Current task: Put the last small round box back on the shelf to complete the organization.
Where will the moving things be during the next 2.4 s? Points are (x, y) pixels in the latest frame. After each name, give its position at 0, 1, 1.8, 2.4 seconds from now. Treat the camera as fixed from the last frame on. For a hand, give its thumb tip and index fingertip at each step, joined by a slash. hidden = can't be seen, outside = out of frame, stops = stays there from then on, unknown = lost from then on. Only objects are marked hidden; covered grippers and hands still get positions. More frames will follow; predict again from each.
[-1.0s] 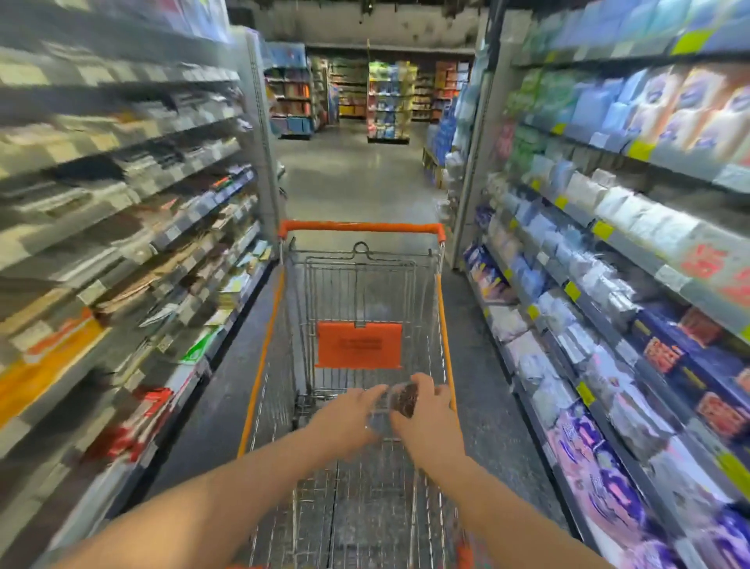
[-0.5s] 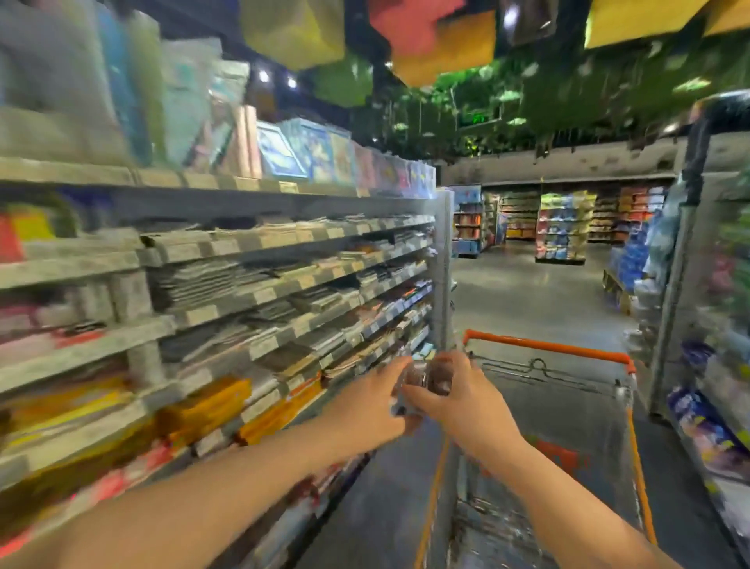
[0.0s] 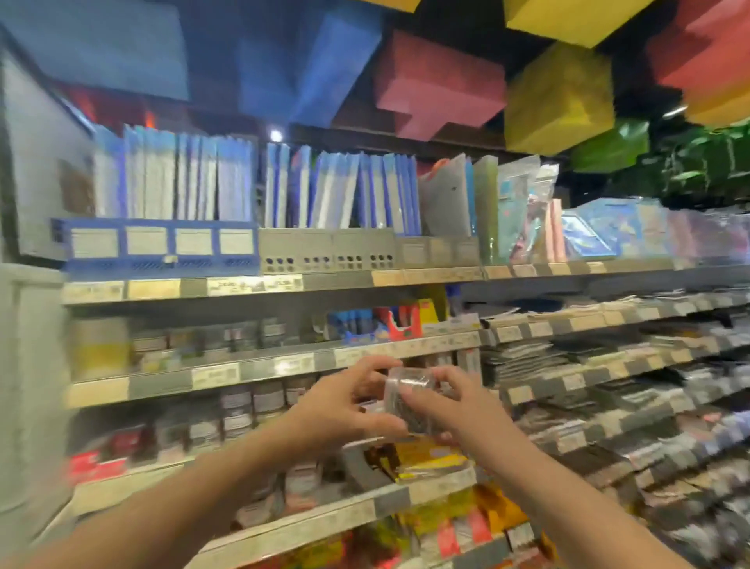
small round clear plastic box: (410, 397) (252, 330) (237, 351) (230, 354)
left hand: (413, 432)/(412, 369) (220, 321)/(229, 315) (220, 336)/(231, 336) (215, 345)/(226, 339)
right hand: (396, 388)/(410, 379) (237, 328)/(253, 313) (225, 351)/(241, 343) (226, 337)/(243, 337)

